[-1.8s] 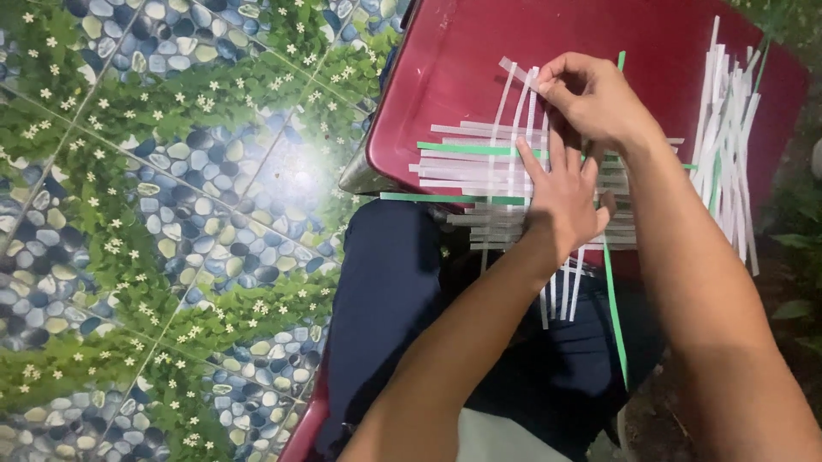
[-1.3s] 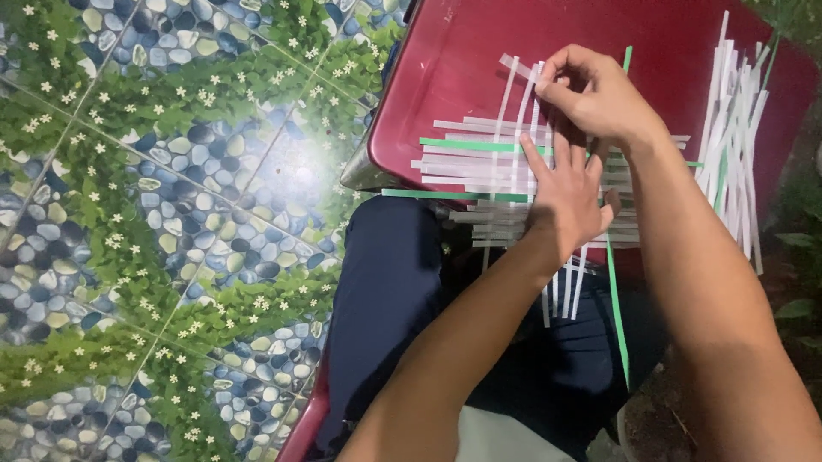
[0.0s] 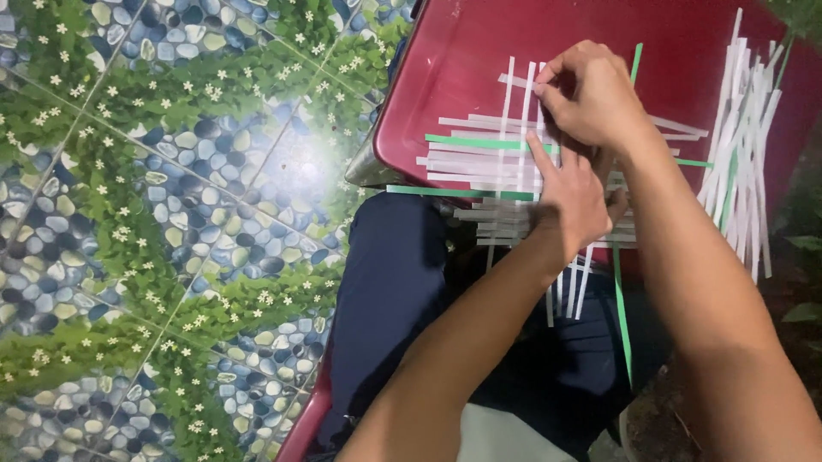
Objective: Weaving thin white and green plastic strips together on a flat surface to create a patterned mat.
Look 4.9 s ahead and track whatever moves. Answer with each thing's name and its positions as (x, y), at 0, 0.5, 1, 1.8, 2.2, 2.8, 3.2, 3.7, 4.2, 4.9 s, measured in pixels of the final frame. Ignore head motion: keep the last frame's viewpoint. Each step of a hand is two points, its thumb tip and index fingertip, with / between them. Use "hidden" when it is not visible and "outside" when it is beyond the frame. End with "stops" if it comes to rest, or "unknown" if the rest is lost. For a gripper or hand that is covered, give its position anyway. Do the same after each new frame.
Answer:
single white plastic strip: (601, 108) (614, 114) (602, 100) (597, 113) (590, 124) (608, 123) (624, 109) stops
left hand: (625, 193)/(584, 171) (621, 201)/(590, 173) (625, 191)/(601, 149) (629, 193)/(616, 144) (618, 192)/(611, 137) (608, 172)/(616, 122) (565, 155)/(621, 102) (555, 125)/(557, 69) (552, 127)/(548, 78) (557, 126)/(549, 78)
right hand: (542, 88)/(545, 87) (552, 93)/(551, 89) (539, 99)/(542, 88) (573, 113)/(563, 100) (557, 113)/(560, 112) (634, 122)/(621, 111) (634, 122)/(626, 113) (600, 128)/(610, 100) (591, 127)/(600, 98) (587, 129)/(598, 96)

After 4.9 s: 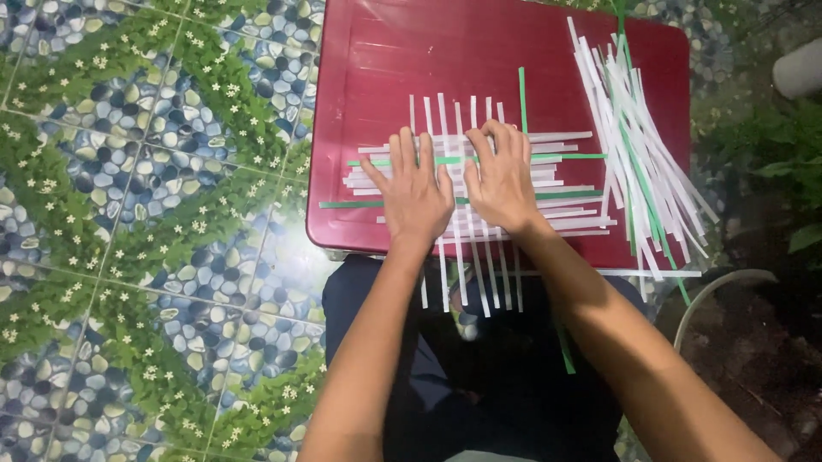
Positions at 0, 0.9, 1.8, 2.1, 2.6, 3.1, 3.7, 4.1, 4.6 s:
left hand: (444, 170)/(426, 136) (447, 170)/(426, 137) (453, 159)/(438, 123) (454, 160)/(437, 123) (452, 163)/(434, 125) (449, 160)/(432, 123) (451, 161)/(436, 123) (452, 162)/(439, 122) (451, 171)/(438, 130)
right hand: (472, 162)/(468, 135) (472, 165)/(470, 137) (492, 188)/(522, 140) (493, 186)/(523, 140) (480, 179)/(498, 134) (465, 162)/(473, 128) (470, 169)/(487, 128) (486, 187)/(520, 140) (486, 200)/(518, 155)

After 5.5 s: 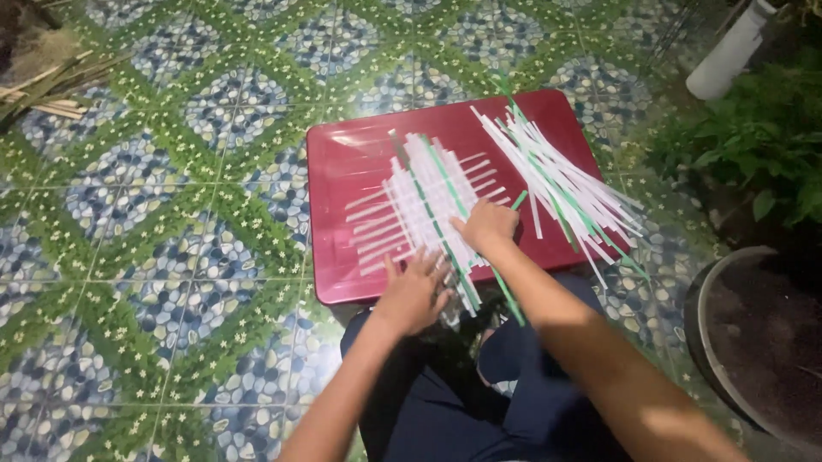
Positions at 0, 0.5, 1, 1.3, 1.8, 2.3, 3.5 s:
left hand: (449, 293)/(449, 268) (412, 316)/(412, 264) (484, 346)/(486, 329) (463, 346)/(468, 336) (410, 280)/(376, 264) (436, 244)/(389, 236) (387, 234)/(372, 208)
right hand: (451, 219)/(485, 206) (465, 275)/(461, 258) (443, 283)/(438, 271) (431, 270)/(428, 261) (414, 227)/(416, 203) (426, 225)/(455, 196) (394, 279)/(363, 199)

